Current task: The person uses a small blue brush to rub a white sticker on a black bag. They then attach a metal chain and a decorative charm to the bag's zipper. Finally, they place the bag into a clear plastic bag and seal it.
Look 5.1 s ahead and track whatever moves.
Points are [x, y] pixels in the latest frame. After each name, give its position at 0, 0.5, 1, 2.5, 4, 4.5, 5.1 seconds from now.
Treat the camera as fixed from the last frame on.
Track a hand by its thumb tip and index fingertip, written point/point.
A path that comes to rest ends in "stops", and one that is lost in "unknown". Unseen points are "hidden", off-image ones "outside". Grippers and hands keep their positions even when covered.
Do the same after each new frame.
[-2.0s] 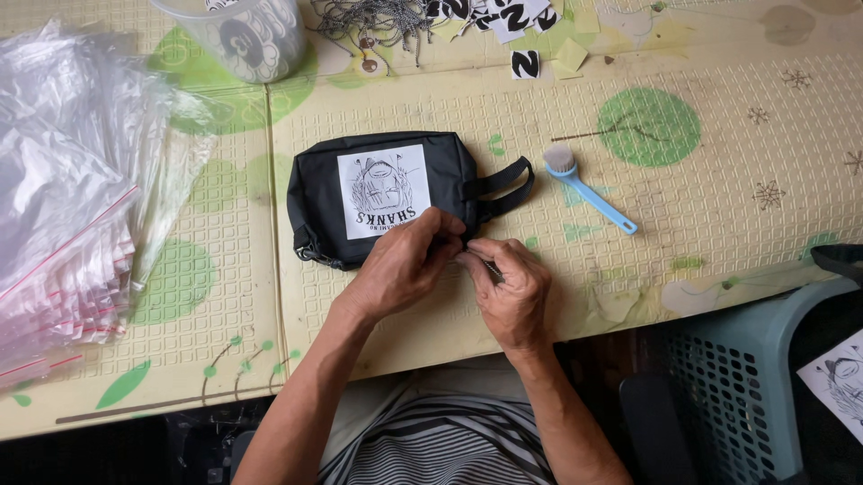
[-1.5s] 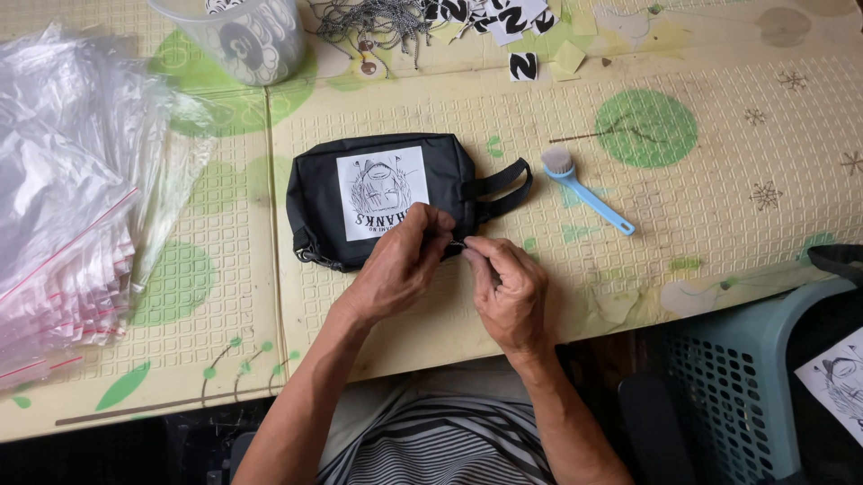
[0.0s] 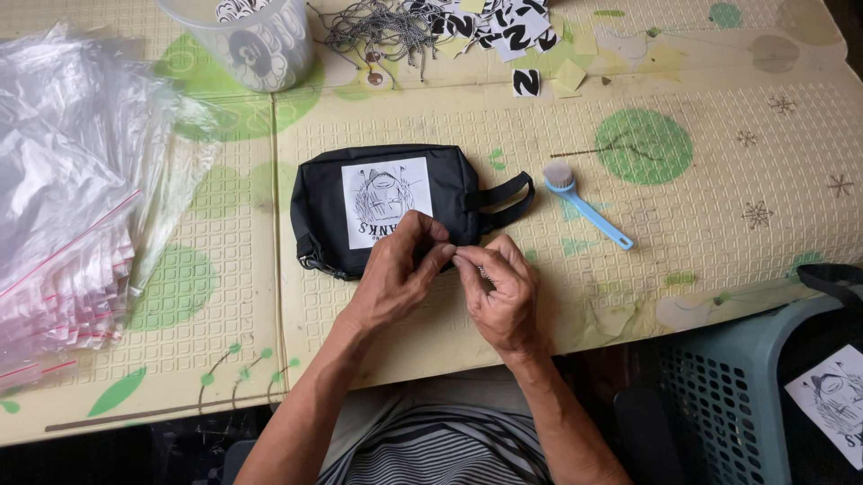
thin metal ball chain: [457, 253] [453, 252] [463, 245] [479, 241] [459, 224] stops
skull and crossbones charm: hidden hidden hidden [237, 5] [431, 225] [438, 230] [437, 239]
left hand: [449, 250]/[442, 240] [446, 244]/[441, 238] [431, 228]/[432, 223] outside [428, 235]/[421, 236] [433, 241]/[426, 241] [428, 254]/[425, 249]
right hand: [460, 252]/[456, 251] [456, 250]/[454, 253] [451, 239]/[454, 243] [456, 236]/[456, 245] [458, 225]/[458, 229] stops

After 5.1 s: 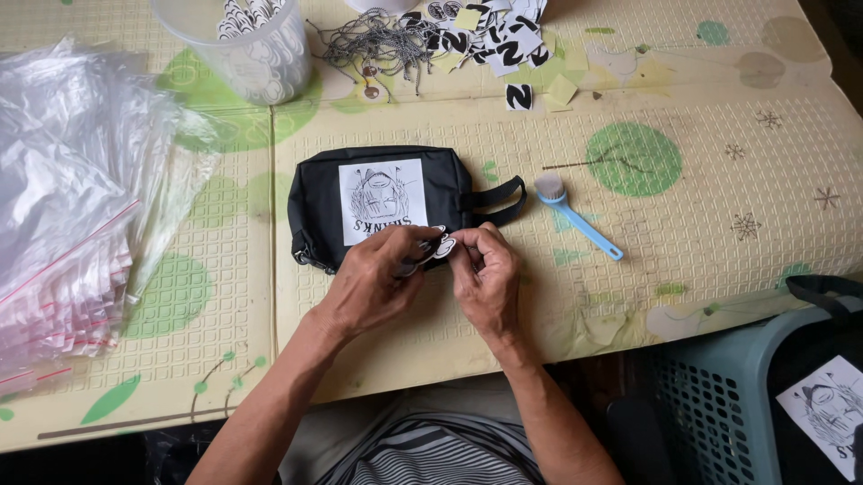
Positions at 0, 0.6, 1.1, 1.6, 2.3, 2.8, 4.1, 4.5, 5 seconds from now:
skull and crossbones charm: [429, 251] [425, 215] [416, 205] [419, 206] [431, 223] [431, 227] [417, 208] [416, 209] [417, 217]
left hand: [420, 265]/[416, 260] [439, 236]/[443, 236] [436, 231]/[435, 230] [433, 234]/[437, 224] [429, 239]/[432, 219] [427, 238]/[433, 229] [434, 230]/[437, 231] [433, 236]/[431, 239] [419, 236]/[423, 209]

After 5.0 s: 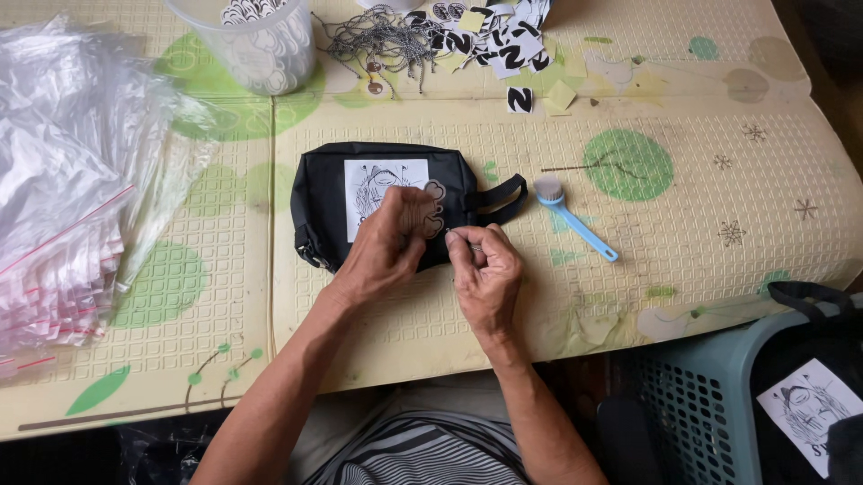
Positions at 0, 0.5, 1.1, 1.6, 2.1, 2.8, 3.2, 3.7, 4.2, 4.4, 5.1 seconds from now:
thin metal ball chain: [450, 233] [454, 228] [455, 227] [450, 228] [452, 228] [455, 232] [458, 239] [474, 256] [475, 267] stops
skull and crossbones charm: [422, 212] [437, 222] [438, 242] [432, 242] [441, 246] [432, 248] [436, 243] [443, 241] stops
left hand: [423, 231]/[428, 204] [428, 239]/[439, 205] [430, 253]/[441, 243] [436, 234]/[430, 210] [439, 232]/[439, 222] [447, 275]/[446, 238] [451, 276]/[451, 246] [462, 268]/[465, 244] [465, 271]/[466, 250] [461, 253]/[463, 246] [459, 243]/[457, 241]
right hand: [453, 234]/[452, 236] [458, 229]/[456, 235] [462, 232]/[457, 234] [458, 236]/[453, 236] [465, 239]/[451, 235] [456, 237]/[452, 242] [465, 242]/[457, 245] [481, 239]/[472, 247] [483, 245]/[477, 250] [478, 243]/[473, 246] [487, 248]/[481, 249]

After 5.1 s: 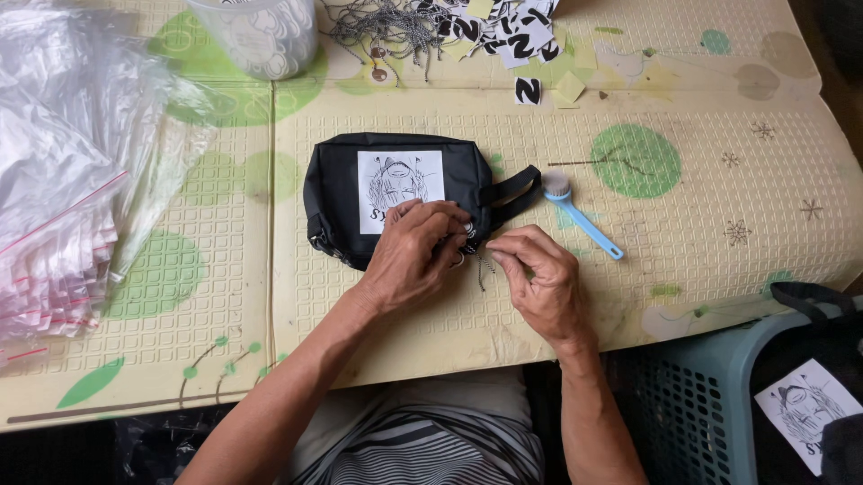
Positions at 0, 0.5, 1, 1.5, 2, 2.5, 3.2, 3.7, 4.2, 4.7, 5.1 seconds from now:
thin metal ball chain: [481, 261] [481, 266] [470, 266] [468, 265] [467, 249] [468, 261] [473, 274] [495, 282] [486, 248] [485, 231] [484, 236]
left hand: [463, 239]/[462, 237] [461, 239]/[458, 236] [461, 241]/[456, 238] [457, 238]/[455, 241] [457, 240]/[455, 243] [456, 240]/[457, 236] [456, 236]/[455, 235] [466, 236]/[466, 236] [477, 244]/[479, 243] [461, 254]/[465, 233] [469, 246]/[464, 241]
right hand: [493, 245]/[487, 246] [495, 256]/[488, 259] [475, 255]/[475, 259] [469, 245]/[468, 244] [469, 248]/[479, 245] [465, 245]/[482, 239] [479, 270]/[486, 252] [500, 285]/[498, 293] [479, 250]/[472, 249] [481, 228]/[473, 234] [482, 233]/[475, 234]

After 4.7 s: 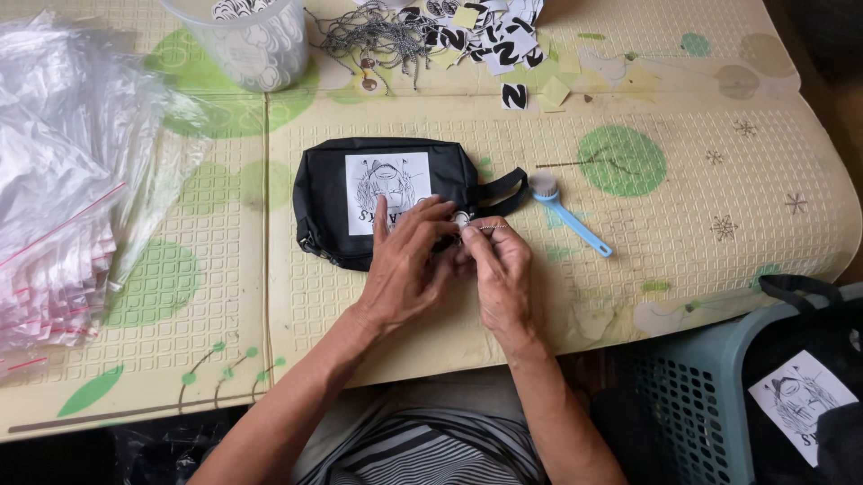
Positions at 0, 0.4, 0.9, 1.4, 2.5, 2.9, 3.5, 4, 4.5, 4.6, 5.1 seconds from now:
thin metal ball chain: [475, 230] [473, 236] [455, 297] [454, 292] [464, 252] [458, 252] [463, 242] [468, 239] [466, 247] [464, 248] [456, 252]
skull and crossbones charm: [452, 232] [450, 231] [448, 229] [448, 230] [448, 231] [448, 230] [443, 233] [435, 224] stops
left hand: [451, 253]/[455, 233] [459, 246]/[454, 241] [456, 236]/[449, 236] [455, 239]/[450, 240] [462, 247]/[452, 246] [455, 247]/[452, 245] [452, 242]/[447, 234] [450, 249]/[452, 244] [444, 253]/[447, 235] [448, 252]/[447, 244] [428, 240]/[427, 240]
right hand: [470, 227]/[462, 234] [471, 233]/[465, 234] [444, 291]/[440, 286] [477, 263]/[466, 255] [470, 241]/[473, 242] [464, 246]/[461, 243] [469, 244]/[461, 250] [470, 243]/[460, 248] [475, 249]/[468, 251] [476, 250]/[468, 252] [469, 256]/[463, 259]

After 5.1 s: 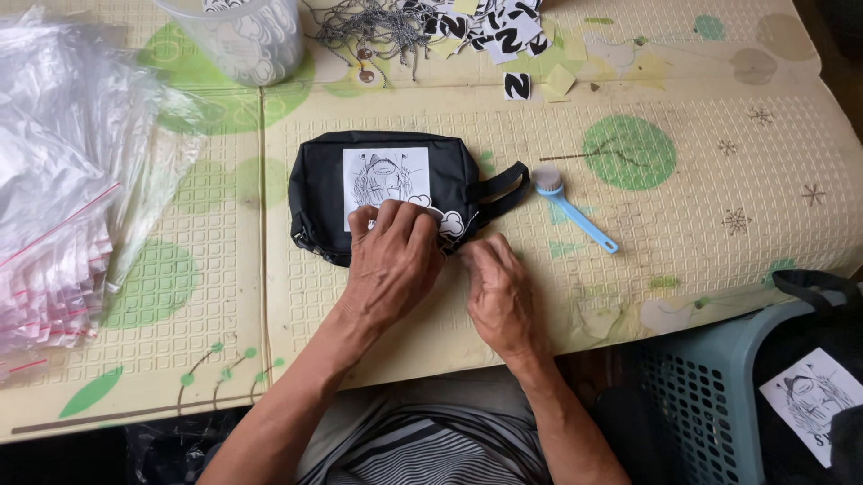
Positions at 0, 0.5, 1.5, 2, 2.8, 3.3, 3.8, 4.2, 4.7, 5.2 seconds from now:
black zip bag with white picture label: [386, 198] [384, 198] [386, 202] [389, 217] stops
skull and crossbones charm: [434, 222] [434, 224] [424, 245] stops
letter Z sticker: [516, 86] [516, 86] [516, 86] [509, 82] [513, 65] hidden hidden hidden hidden hidden
left hand: [425, 240]/[424, 240] [430, 239]/[427, 241] [341, 221]/[311, 190] [338, 240]/[302, 211] [334, 238]/[298, 212] [329, 236]/[295, 211] stops
right hand: [468, 256]/[462, 259] [472, 267]/[452, 267] [516, 190]/[515, 187] [519, 73]/[513, 64] [510, 63]/[531, 53] [490, 10]/[497, 8] [457, 32]/[474, 15] [490, 26]/[485, 20] [457, 14]/[454, 8] [434, 7]/outside

